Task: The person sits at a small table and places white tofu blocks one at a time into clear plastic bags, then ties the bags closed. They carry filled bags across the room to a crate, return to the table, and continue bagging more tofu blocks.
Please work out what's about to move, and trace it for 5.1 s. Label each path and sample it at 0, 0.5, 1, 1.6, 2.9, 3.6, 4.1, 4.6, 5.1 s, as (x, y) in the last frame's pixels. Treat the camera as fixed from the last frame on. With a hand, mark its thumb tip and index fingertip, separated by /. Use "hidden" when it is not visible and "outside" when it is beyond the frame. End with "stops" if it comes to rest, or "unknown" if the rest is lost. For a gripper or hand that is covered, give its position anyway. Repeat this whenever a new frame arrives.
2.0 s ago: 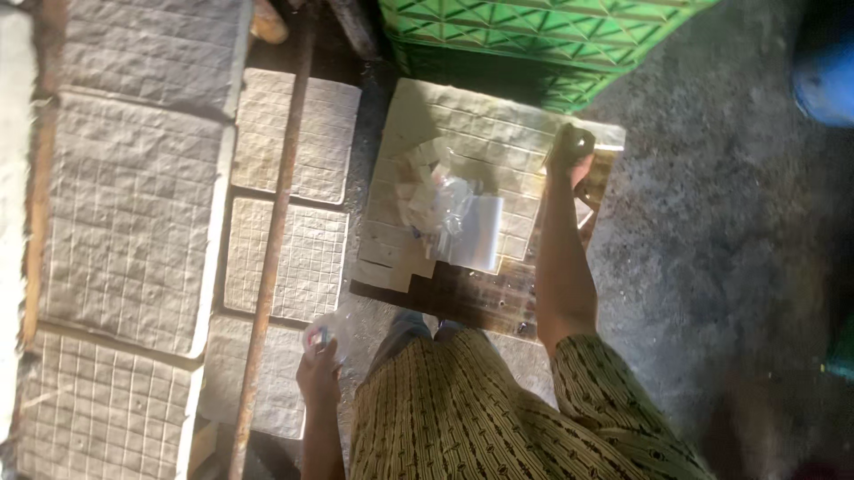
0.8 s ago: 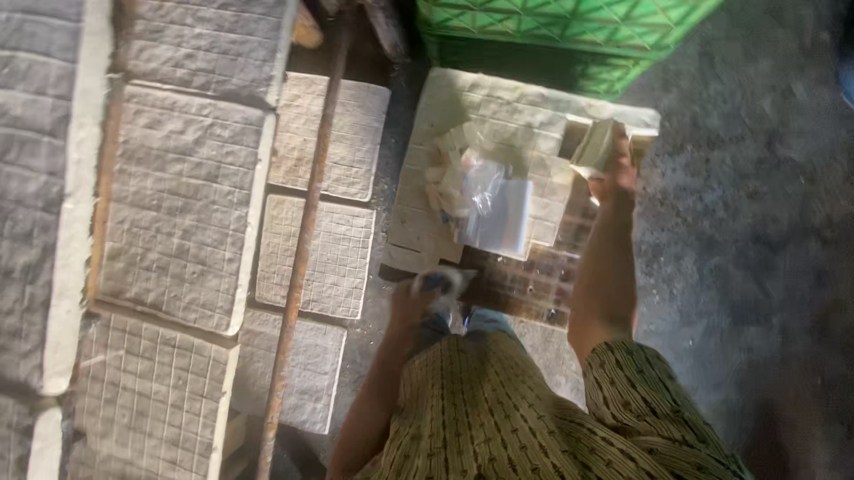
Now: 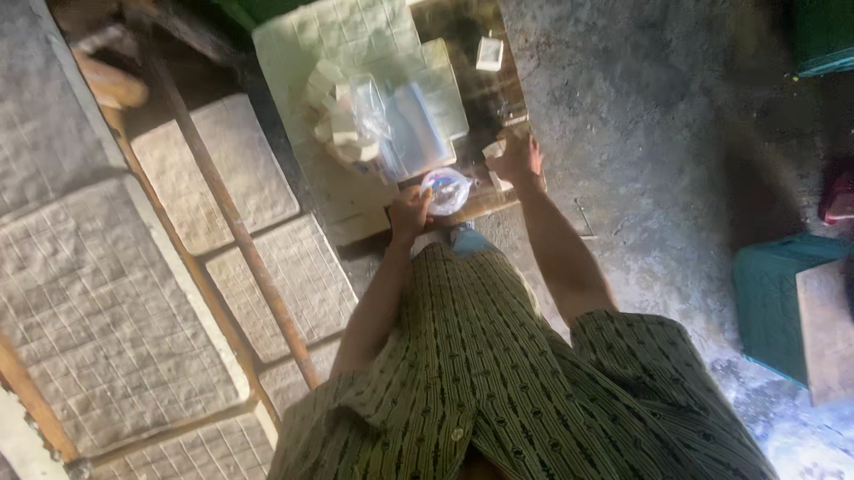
clear plastic bag with printed label: (446, 191) (440, 190) (442, 183) (432, 179) (426, 188) (436, 188) (429, 165) (456, 181) hidden
bunch of clear bags filled with tofu: (350, 120) (350, 120) (350, 120) (350, 120) (350, 120) (350, 120) (364, 110) (346, 139) (418, 197)
handful of white tofu blocks: (498, 155) (440, 185) (438, 182) hidden hidden hidden hidden hidden hidden
pair of white tofu blocks: hidden (455, 121) (455, 121) (459, 119) (467, 107) hidden hidden hidden hidden
left hand: (433, 184)/(431, 186) (433, 181)/(431, 189) (442, 191)/(433, 190) (405, 190)/(404, 187) (396, 189)/(396, 187) (412, 173)/(410, 165) (398, 123)/(367, 47) (322, 115)/(318, 108) (411, 143)/(416, 127)
right hand: (486, 158)/(502, 129) (428, 188)/(440, 166) (430, 193)/(444, 167) (448, 120)/(459, 98) (460, 99)/(453, 88) (433, 183)/(447, 167) (434, 141)/(427, 125) (444, 167)/(454, 127) (430, 201)/(435, 168)

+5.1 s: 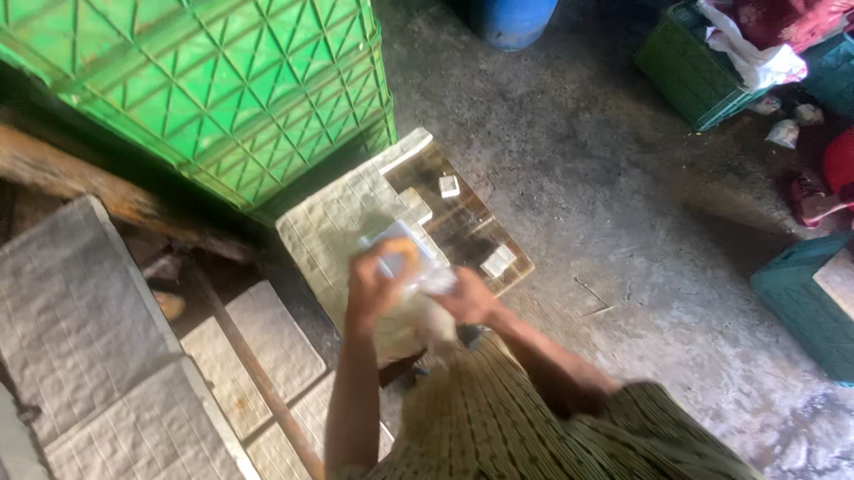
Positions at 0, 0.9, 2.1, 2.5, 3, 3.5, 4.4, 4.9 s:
bunch of clear bags filled with tofu: (424, 304) (623, 271) (818, 368) (843, 305) outside outside hidden hidden
clear plastic bag with printed label: hidden (382, 216) (601, 251) (583, 261) (771, 95) (772, 129) (781, 119) (668, 224)
left hand: (402, 251)/(403, 240) (368, 202)/(364, 200) (616, 216)/(602, 228) (590, 230)/(575, 242) (784, 79)/(759, 89) (778, 121)/(764, 131) (804, 130)/(788, 140) (668, 235)/(664, 235)
right hand: (432, 295)/(429, 271) (637, 262)/(633, 271) (833, 359)/(823, 373) (845, 285)/(839, 301) outside outside (792, 139)/(797, 144) (665, 214)/(666, 206)

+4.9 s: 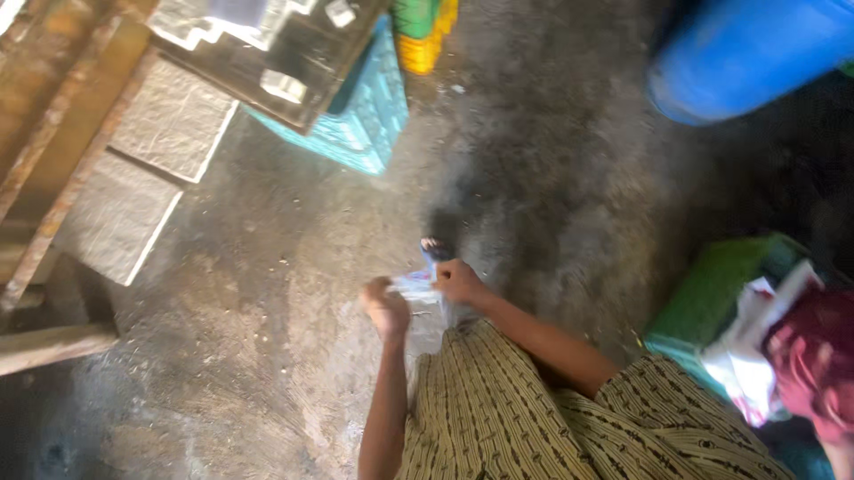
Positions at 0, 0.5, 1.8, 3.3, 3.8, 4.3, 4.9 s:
clear plastic bag with printed label: (415, 285) (271, 150) (223, 44) (224, 70) (135, 8) outside outside
small stack of white tofu blocks: (283, 87) (283, 87) (283, 87) (252, 94) hidden hidden hidden
pair of white tofu blocks: hidden hidden hidden (200, 35) (196, 32) (193, 28) (185, 20)
left hand: (396, 283)/(391, 276) (265, 182)/(254, 177) (221, 36)/(228, 31) (221, 67)/(225, 60) (138, 24)/(147, 16) outside outside
right hand: (433, 285)/(444, 285) (282, 171)/(265, 147) (252, 57)/(261, 48) (244, 87)/(266, 78) (244, 58)/(262, 66) (224, 41)/(242, 51) (208, 32)/(232, 34)

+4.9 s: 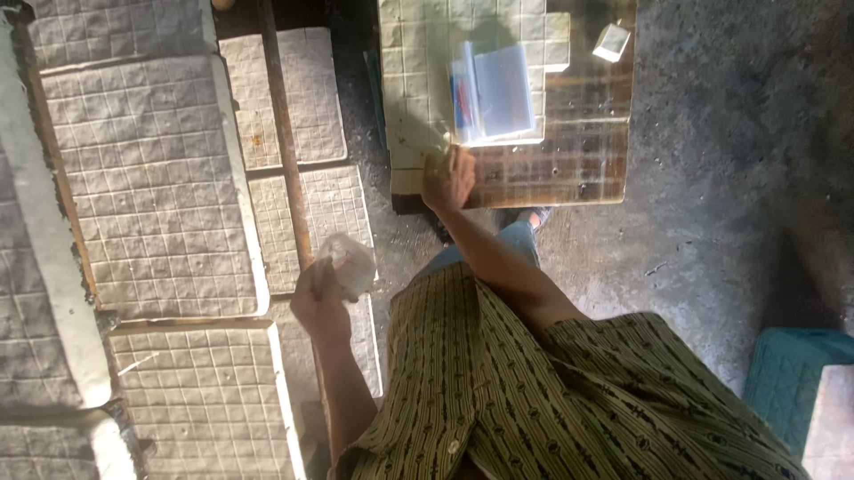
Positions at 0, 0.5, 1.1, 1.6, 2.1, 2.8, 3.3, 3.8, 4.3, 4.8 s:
stack of empty plastic bags: (492, 93) (492, 93) (491, 87) (563, 116) (587, 158) (585, 157) (593, 144) stops
clear plastic bag with printed label: (347, 265) (407, 188) (448, 141) (494, 22) (493, 12) outside stops
clear plastic bag with printed label: hidden hidden hidden hidden hidden (677, 207) (556, 196) (509, 204) (516, 161) (531, 167)
pair of white tofu blocks: (438, 156) (462, 170) hidden hidden hidden hidden hidden hidden hidden hidden
left hand: (328, 266)/(331, 257) (384, 188)/(391, 178) (440, 99)/(438, 109) outside (495, 43)/outside (616, 218)/(632, 180) (572, 172)/(567, 154) (505, 179)/(495, 178) (489, 170)/(492, 154) (501, 193)/(509, 160)
right hand: (426, 147)/(454, 132) (473, 171)/(456, 145) (500, 90)/(556, 66) (580, 131)/(609, 125) (644, 185)/(638, 187) (695, 208)/(661, 222) (588, 175)/(576, 178) (507, 189)/(508, 176) (554, 147)/(558, 137) (540, 133)/(547, 84)

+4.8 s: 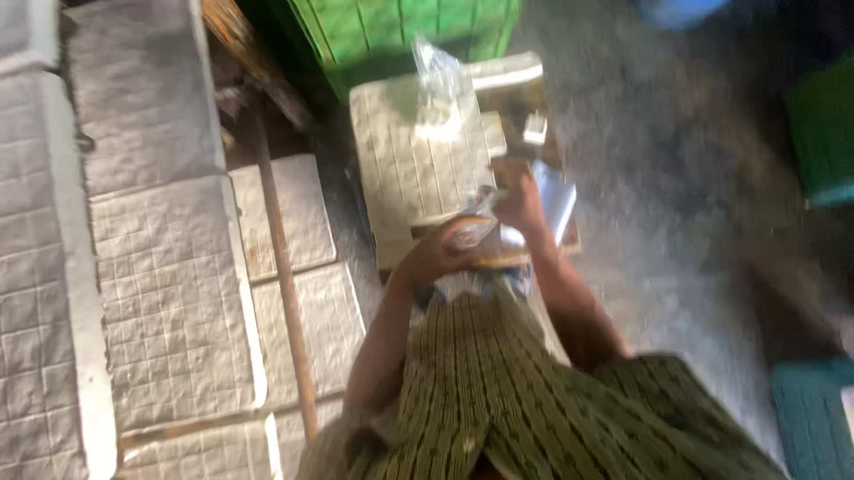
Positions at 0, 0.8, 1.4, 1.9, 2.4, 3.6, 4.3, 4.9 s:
clear plastic bag with printed label: (480, 224) (452, 253) (406, 271) (360, 366) (358, 410) (360, 378) (376, 403) (378, 395)
cluster of white tofu blocks: hidden (475, 204) (475, 204) (477, 184) (452, 193) (470, 204) (469, 211) (469, 211)
left hand: (462, 248)/(463, 222) (427, 240)/(419, 229) (394, 265)/(381, 260) (365, 369)/(362, 368) (355, 411)/(346, 419) (357, 377)/(345, 384) (373, 404)/(362, 413) (373, 397)/(363, 404)
right hand: (481, 198)/(478, 163) (466, 240)/(463, 226) (471, 187)/(490, 180) (472, 169)/(485, 170) (444, 178)/(467, 173) (457, 201)/(467, 190) (468, 117)/(494, 112) (469, 114)/(475, 121)

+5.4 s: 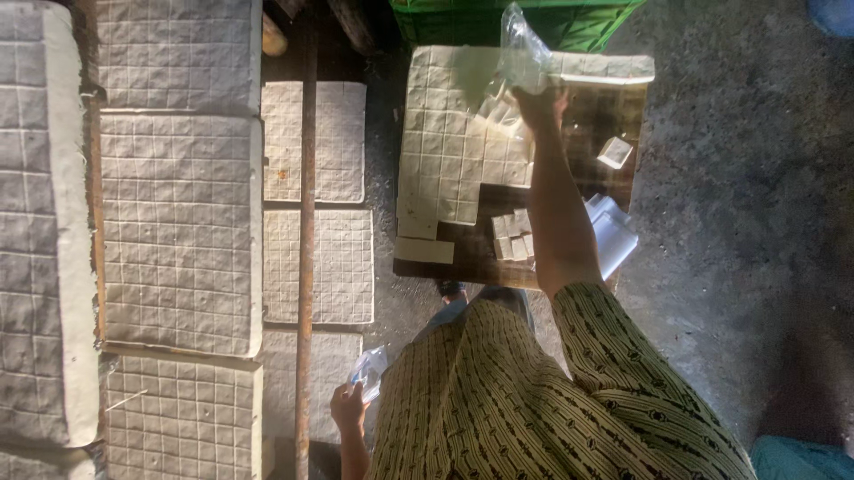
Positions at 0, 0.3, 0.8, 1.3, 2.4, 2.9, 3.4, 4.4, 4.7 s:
clear plastic bag with printed label: (515, 77) (463, 63) stops
clear plastic bag with printed label: (368, 372) (370, 365) (362, 395) (354, 375) (339, 335) (459, 206) (456, 202) (450, 192) (447, 190)
row of white tofu blocks: (547, 140) (547, 139) (537, 145) (546, 133) (546, 137) (568, 192) (572, 202) stops
pair of white tofu blocks: hidden hidden hidden hidden (528, 181) (528, 181) (528, 181) (521, 179) (497, 171)
left hand: (362, 374)/(353, 375) (362, 367)/(353, 368) (357, 396)/(352, 402) (349, 381)/(348, 383) (343, 343)/(334, 340) (448, 196)/(436, 186) (449, 190)/(442, 188) (441, 191)/(415, 184) (433, 188)/(419, 176)
right hand: (505, 81)/(551, 64) (460, 39)/(469, 38) (535, 121)/(563, 120) (534, 106)/(547, 107) (543, 108)/(548, 101) (543, 167)/(579, 149) (471, 192)/(469, 181) (526, 184)/(533, 155) (507, 186)/(506, 152)

